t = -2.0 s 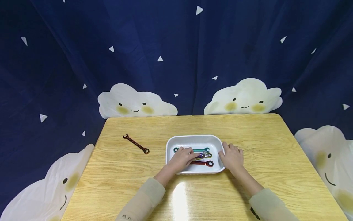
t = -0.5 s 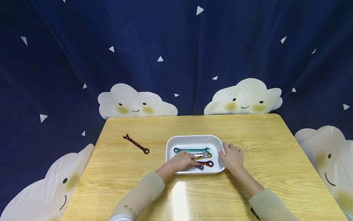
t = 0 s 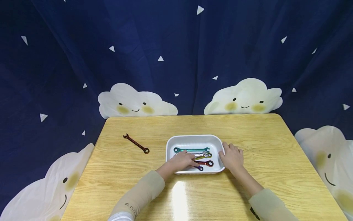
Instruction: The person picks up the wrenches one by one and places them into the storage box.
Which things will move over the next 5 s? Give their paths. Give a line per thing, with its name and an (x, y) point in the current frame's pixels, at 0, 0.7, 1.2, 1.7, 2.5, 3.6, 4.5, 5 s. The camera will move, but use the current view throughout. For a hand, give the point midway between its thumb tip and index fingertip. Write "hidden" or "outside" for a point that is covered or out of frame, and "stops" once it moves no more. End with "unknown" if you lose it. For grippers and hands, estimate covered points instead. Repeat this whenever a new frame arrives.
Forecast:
left hand: (199, 167) (198, 167) (198, 167) (198, 167) (194, 149) (164, 132) (144, 134) (137, 138)

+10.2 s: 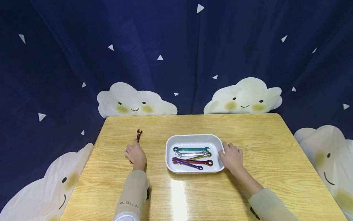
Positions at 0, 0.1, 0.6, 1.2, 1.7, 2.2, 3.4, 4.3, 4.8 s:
reddish-orange wrench: (136, 146) (136, 146) (138, 144) (142, 142) (147, 139) (152, 136) (170, 137) (182, 141) (188, 146)
left hand: (138, 143) (139, 142) (141, 140) (147, 137) (152, 135) (157, 132) (176, 134) (188, 140) (194, 145)

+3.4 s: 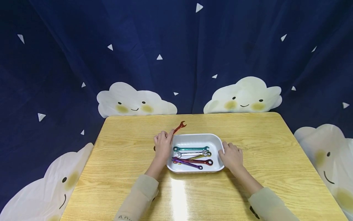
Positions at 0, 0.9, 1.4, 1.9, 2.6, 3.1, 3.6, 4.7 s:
reddish-orange wrench: (169, 136) (182, 141) (188, 145) (193, 150) (195, 154) (197, 156) (197, 158) hidden
left hand: (176, 133) (188, 140) (194, 145) (199, 149) (202, 153) (203, 155) (204, 157) unknown

